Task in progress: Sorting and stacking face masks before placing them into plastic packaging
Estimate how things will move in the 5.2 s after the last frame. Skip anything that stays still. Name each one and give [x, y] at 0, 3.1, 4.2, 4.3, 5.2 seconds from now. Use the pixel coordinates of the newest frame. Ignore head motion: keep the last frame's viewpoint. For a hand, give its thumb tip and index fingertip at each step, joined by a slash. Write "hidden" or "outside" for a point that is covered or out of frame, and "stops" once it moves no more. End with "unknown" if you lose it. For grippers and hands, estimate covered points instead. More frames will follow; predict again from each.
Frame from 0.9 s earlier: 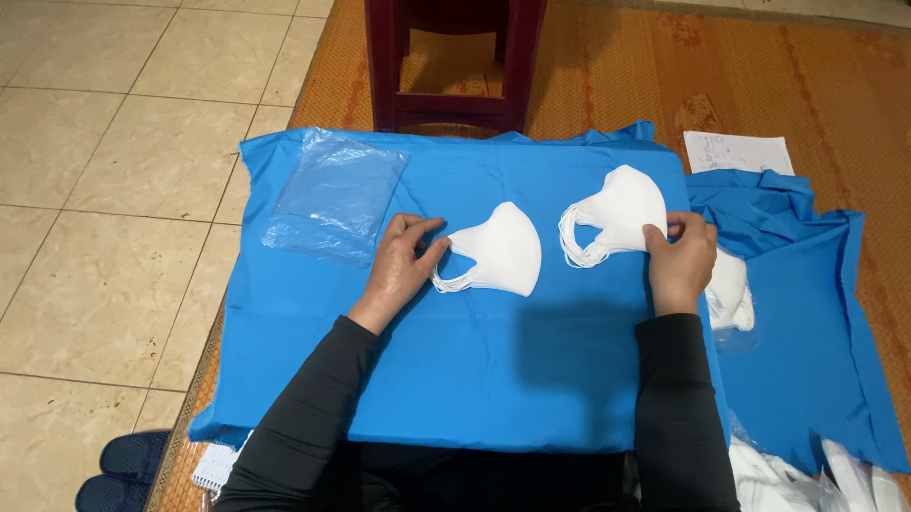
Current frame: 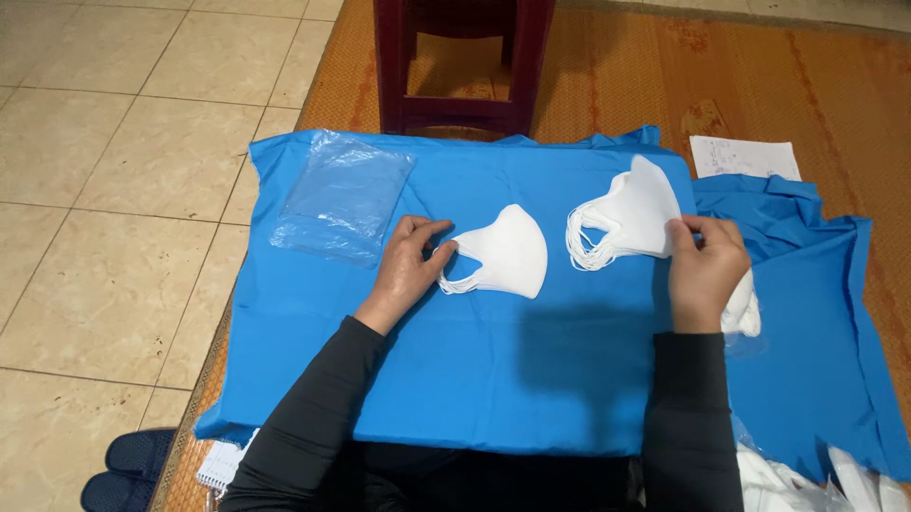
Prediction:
white folded face mask: [643, 209] [516, 251] stops
white folded face mask: hidden [635, 215] [635, 215] [635, 215] [655, 212]
left hand: [453, 244]/[449, 222] [401, 476]/[386, 461] [468, 242]/[461, 227] stops
right hand: [676, 222]/[680, 219] [546, 275]/[537, 238] [663, 228]/[690, 214] [656, 232]/[684, 216] [684, 228]/[692, 222]

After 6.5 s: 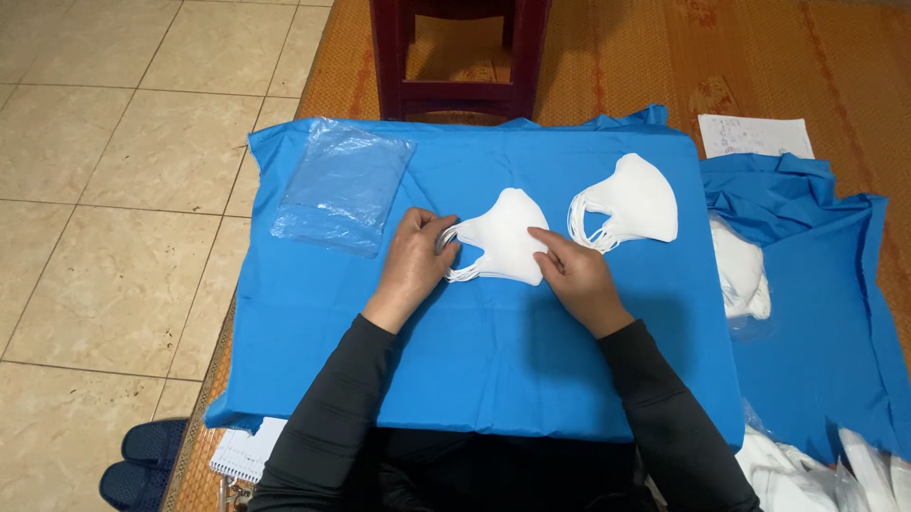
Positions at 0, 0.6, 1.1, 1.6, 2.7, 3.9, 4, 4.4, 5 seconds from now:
white folded face mask: [638, 199] [638, 199] [638, 199] [637, 198] [645, 200] [520, 224] [514, 229] [509, 235] [509, 235]
left hand: [454, 246]/[453, 219] [462, 242]/[456, 214] [463, 229]/[453, 210] [462, 227]/[452, 210] [465, 231]/[454, 210] [449, 231]/[451, 201] [450, 232]/[454, 206] [446, 241]/[453, 216] [461, 239]/[453, 215]
right hand: [539, 256]/[531, 232] [660, 212]/[659, 196] [660, 220]/[685, 197] [668, 220]/[677, 202] [676, 216]/[688, 209] [553, 247]/[565, 197] [547, 249]/[554, 204] [542, 253]/[535, 221] [627, 213]/[634, 189]

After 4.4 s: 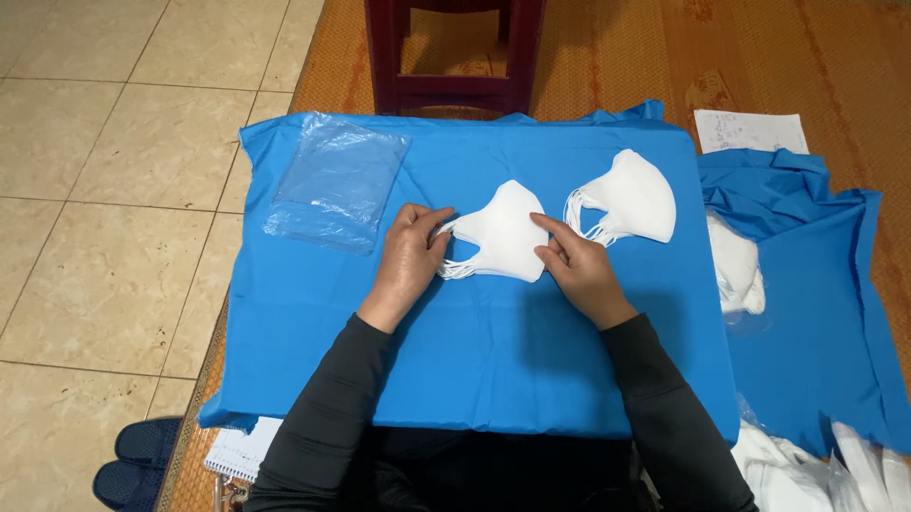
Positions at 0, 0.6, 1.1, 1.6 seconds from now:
left hand: [444, 237]/[451, 212] [459, 234]/[450, 211] [458, 224]/[450, 207] [455, 225]/[449, 207]
right hand: [541, 249]/[534, 216] [626, 208]/[633, 184] [647, 217]/[678, 204] [675, 215]/[687, 197]

